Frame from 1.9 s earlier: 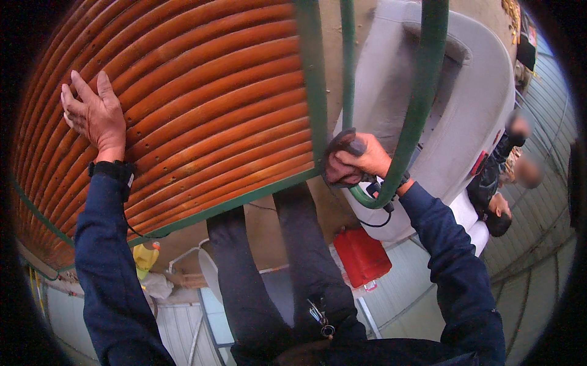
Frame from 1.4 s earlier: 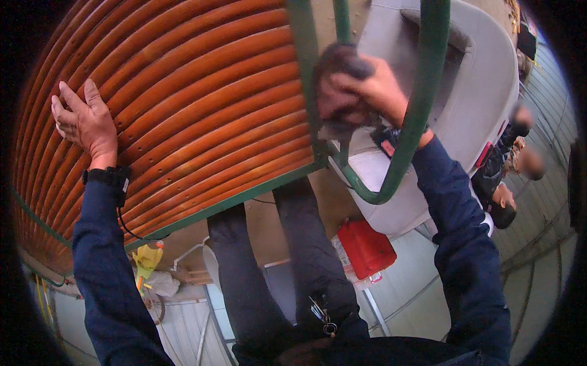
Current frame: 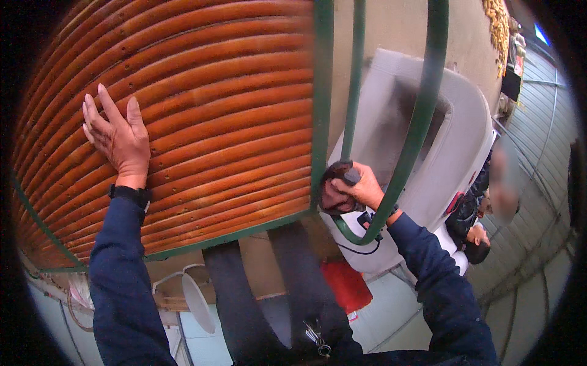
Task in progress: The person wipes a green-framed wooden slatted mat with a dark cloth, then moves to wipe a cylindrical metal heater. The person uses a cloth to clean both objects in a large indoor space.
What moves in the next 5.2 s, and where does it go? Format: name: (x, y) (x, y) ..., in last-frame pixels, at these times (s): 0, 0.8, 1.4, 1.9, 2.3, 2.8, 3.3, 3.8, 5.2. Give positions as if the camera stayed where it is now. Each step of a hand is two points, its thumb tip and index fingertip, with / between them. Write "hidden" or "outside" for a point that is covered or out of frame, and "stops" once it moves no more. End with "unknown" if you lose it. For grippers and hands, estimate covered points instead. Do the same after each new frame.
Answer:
dark brown and grey cloth: (338, 188) outside outside (353, 3) (342, 129) (330, 204) (331, 204) (365, 202) (370, 269)
left hand: (133, 97)/(102, 83) (133, 103)/(102, 87) (132, 106)/(100, 91) (132, 99)/(102, 83) (133, 96)/(102, 81) (130, 97)/(99, 83) (132, 98)/(100, 82) (132, 96)/(100, 80) (238, 227)/(240, 212)
right hand: (335, 181)/(334, 170) outside outside outside (341, 120)/(342, 118) (329, 202)/(327, 193) (331, 201)/(328, 190) (374, 202)/(380, 202) (379, 270)/(377, 261)

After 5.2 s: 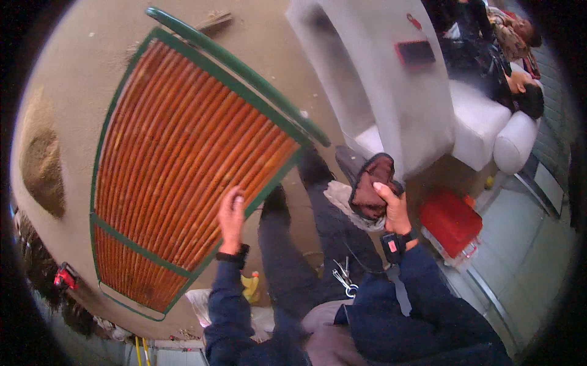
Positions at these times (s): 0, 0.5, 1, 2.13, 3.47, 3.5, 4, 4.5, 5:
dark brown and grey cloth: (367, 188) (367, 198) (336, 240) (380, 299) (409, 294) (409, 295) (397, 283) (373, 290) (349, 318)
left hand: (240, 199)/(239, 189) (298, 219)/(293, 201) (299, 262)/(288, 221) (336, 296)/(308, 263) (316, 306)/(314, 276) (325, 307)/(319, 275) (361, 272)/(366, 243) (356, 304)/(362, 265) (358, 340)/(346, 285)
right hand: (376, 186)/(375, 177) (378, 191)/(374, 175) (350, 256)/(345, 225) (398, 310)/(386, 280) (430, 299)/(411, 272) (429, 300)/(409, 272) (423, 323)/(398, 290) (385, 305)/(378, 277) (356, 337)/(343, 293)

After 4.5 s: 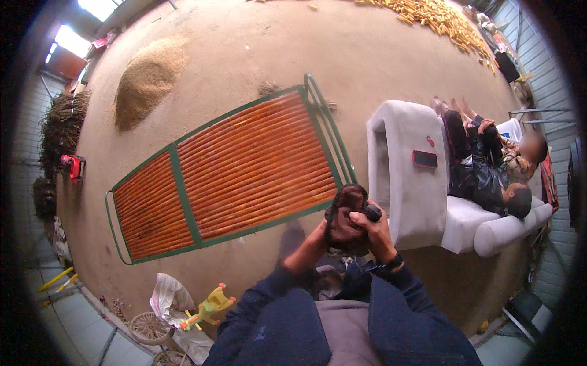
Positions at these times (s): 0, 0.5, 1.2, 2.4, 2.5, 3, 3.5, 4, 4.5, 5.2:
dark brown and grey cloth: (348, 220) (331, 219) (283, 213) (220, 244) (215, 241) (208, 226) (207, 223) (213, 230) (242, 231) (262, 233)
left hand: (336, 226)/(346, 216) (331, 229)/(335, 211) (270, 222)/(282, 204) (227, 251)/(218, 241) (208, 251)/(207, 239) (217, 239)/(204, 223) (216, 227)/(205, 212) (222, 230)/(213, 217) (269, 210)/(261, 197) (288, 204)/(283, 192)
right hand: (352, 214)/(353, 204) (330, 226)/(334, 200) (348, 236)/(348, 207) (396, 217)/(394, 209) (389, 223)/(387, 216) (361, 251)/(362, 243) (351, 254)/(353, 246) (362, 253)/(363, 246) (383, 251)/(383, 243) (393, 247)/(391, 239)

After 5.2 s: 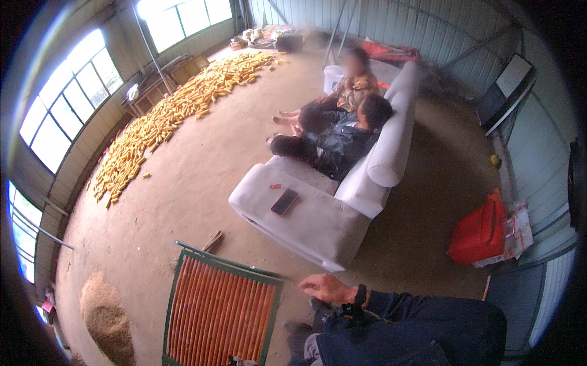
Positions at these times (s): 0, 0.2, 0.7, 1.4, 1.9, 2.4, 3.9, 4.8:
dark brown and grey cloth: (240, 361) (237, 364) outside outside outside outside (253, 286) (354, 254)
left hand: (231, 334)/(225, 329) (229, 338)/(225, 334) outside/(221, 363) outside outside (218, 365)/(222, 354) (249, 281)/(255, 277) (338, 252)/(344, 260)
right hand: (305, 291)/(302, 287) (306, 291)/(302, 286) (303, 299)/(300, 295) (292, 332)/(285, 325) (297, 335)/(290, 328) (344, 311)/(332, 309) (375, 297)/(371, 291) (446, 281)/(444, 277)

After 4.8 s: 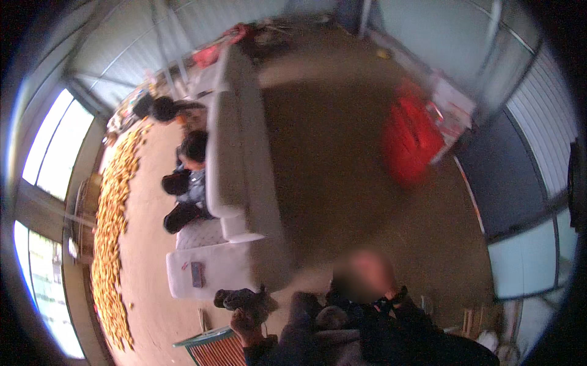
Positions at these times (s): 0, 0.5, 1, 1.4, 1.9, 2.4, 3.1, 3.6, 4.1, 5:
dark brown and grey cloth: (245, 302) (260, 254) (286, 194) (284, 174) (273, 170) (282, 148) (260, 94) (252, 101) (258, 79) (261, 49)
left hand: (230, 310)/(238, 314) (258, 268)/(256, 267) (274, 200)/(278, 209) (268, 177)/(274, 185) (258, 176)/(266, 178) (273, 154)/(276, 153) (250, 96)/(258, 99) (259, 103)/(255, 103) (256, 79)/(262, 81) (260, 49)/(261, 51)
right hand: (361, 264)/(357, 259) (388, 248)/(384, 243) (393, 204)/(393, 200) (386, 170)/(386, 168) (366, 128)/(364, 129) (361, 96)/(358, 96) (332, 71)/(331, 72) (319, 67)/(317, 67) (304, 46)/(303, 47) (310, 35)/(310, 35)

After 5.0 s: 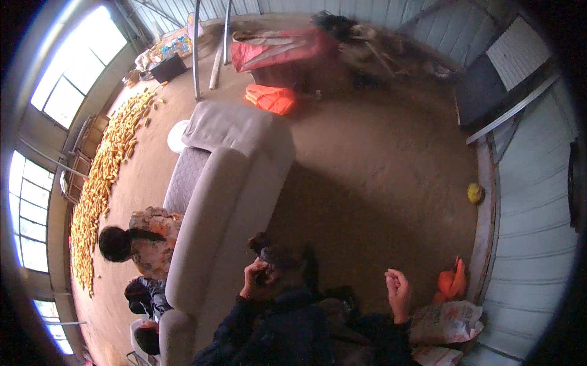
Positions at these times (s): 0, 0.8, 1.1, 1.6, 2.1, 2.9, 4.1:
dark brown and grey cloth: (271, 256) (264, 209) (276, 199) (290, 132) (276, 115) (285, 61) (272, 50)
left hand: (267, 265)/(269, 263) (251, 222)/(261, 221) (266, 211)/(276, 216) (281, 136)/(286, 141) (277, 123)/(273, 123) (280, 60)/(284, 61) (270, 48)/(270, 52)
right hand: (389, 277)/(390, 271) (378, 167)/(376, 164) (381, 142)/(379, 139) (382, 114)/(380, 112) (366, 88)/(365, 88) (333, 54)/(331, 56) (318, 65)/(316, 72)

